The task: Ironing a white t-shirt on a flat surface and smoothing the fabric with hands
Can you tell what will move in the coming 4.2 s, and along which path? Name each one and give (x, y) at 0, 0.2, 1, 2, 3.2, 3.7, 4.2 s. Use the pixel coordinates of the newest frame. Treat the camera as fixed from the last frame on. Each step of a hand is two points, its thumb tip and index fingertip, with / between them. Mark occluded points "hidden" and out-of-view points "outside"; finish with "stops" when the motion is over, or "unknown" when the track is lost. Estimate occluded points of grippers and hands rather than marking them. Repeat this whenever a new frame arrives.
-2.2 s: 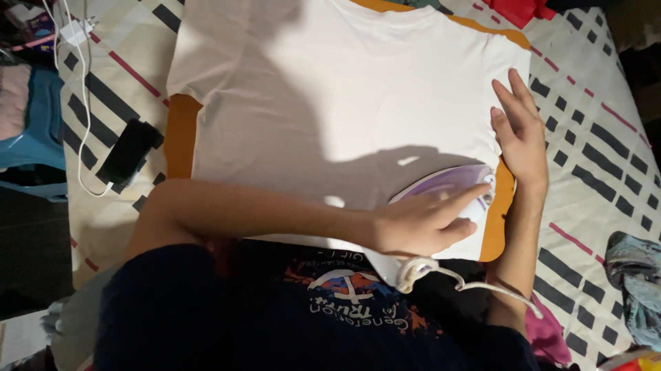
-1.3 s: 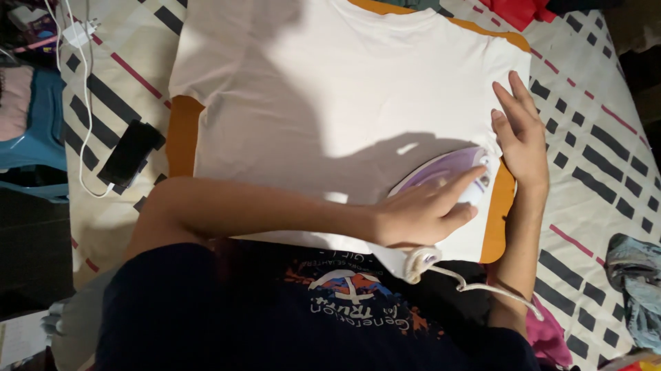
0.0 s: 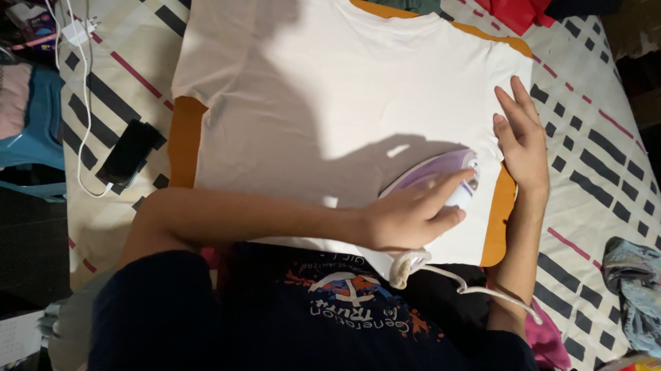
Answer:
white and purple clothes iron: (424, 209) (426, 208) (435, 190) (442, 180) (443, 150) (438, 154) (434, 127)
left hand: (462, 213)/(475, 173) (464, 212)/(476, 172) (473, 193)/(484, 152) (482, 179)/(491, 142) (484, 145)/(484, 106) (480, 145)/(483, 108) (471, 120)/(473, 79)

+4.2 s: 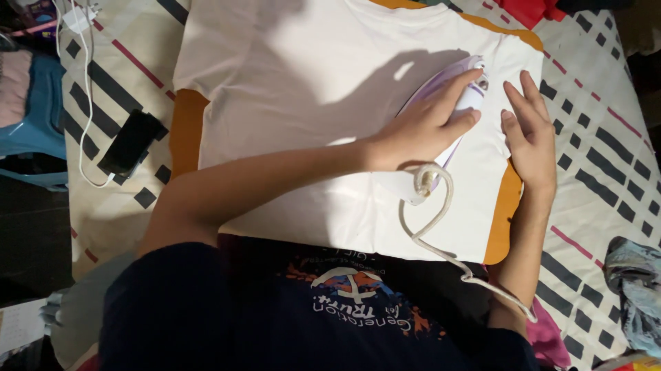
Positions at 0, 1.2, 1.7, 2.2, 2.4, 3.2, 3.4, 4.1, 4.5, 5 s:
white and purple clothes iron: (439, 122) (430, 119) (429, 93) (427, 105) (426, 99) (426, 119) (430, 111) (427, 122) (432, 101) (425, 116)
left hand: (477, 114)/(481, 73) (474, 102)/(482, 71) (472, 70)/(476, 38) (470, 81)/(476, 51) (466, 71)/(463, 35) (472, 102)/(486, 76) (476, 91)/(480, 60) (474, 104)/(486, 76) (474, 75)/(465, 40) (470, 98)/(483, 70)

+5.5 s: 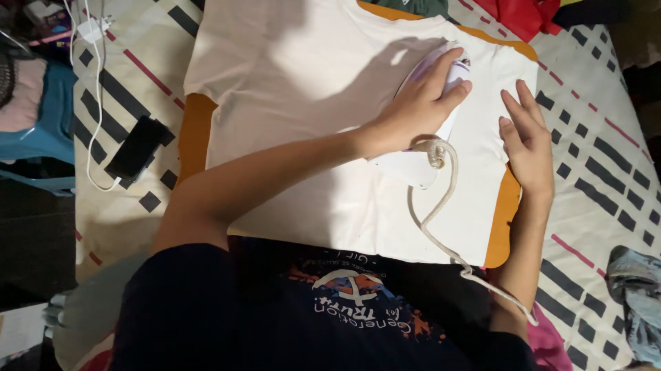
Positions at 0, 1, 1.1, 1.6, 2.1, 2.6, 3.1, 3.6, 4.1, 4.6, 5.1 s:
white and purple clothes iron: (428, 108) (424, 112) (421, 117) (417, 136) (410, 128) (384, 174) (384, 177) (381, 202) (388, 187) (385, 208) (386, 182)
left hand: (467, 85)/(462, 52) (464, 88)/(458, 54) (463, 94)/(463, 61) (461, 123)/(480, 102) (450, 101)/(456, 73) (410, 194)/(399, 124) (405, 185)/(403, 125) (399, 210)/(401, 155) (410, 194)/(409, 138) (403, 217)/(407, 160) (405, 188)/(403, 133)

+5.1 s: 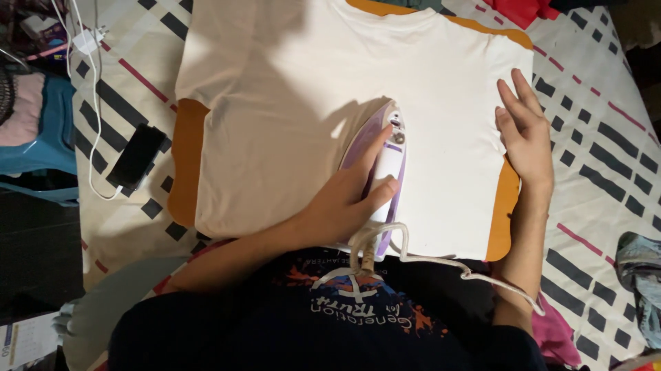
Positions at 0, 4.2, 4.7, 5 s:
left hand: (394, 183)/(391, 128) (390, 191)/(387, 133) (387, 184)/(378, 121) (372, 194)/(357, 118)

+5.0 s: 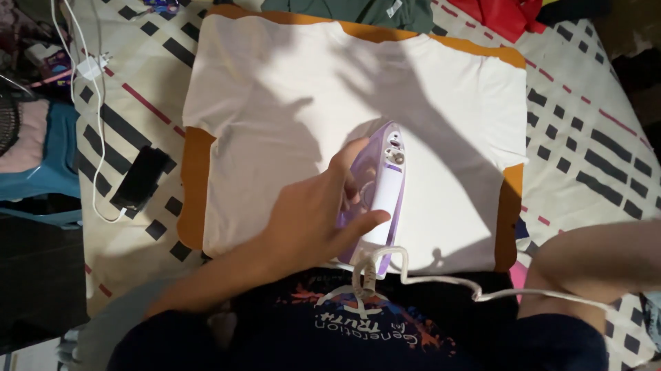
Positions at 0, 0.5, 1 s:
white and purple clothes iron: (375, 197) (383, 208) (389, 199)
left hand: (381, 216)/(362, 142) (401, 255)/(382, 175) (373, 237)/(355, 208)

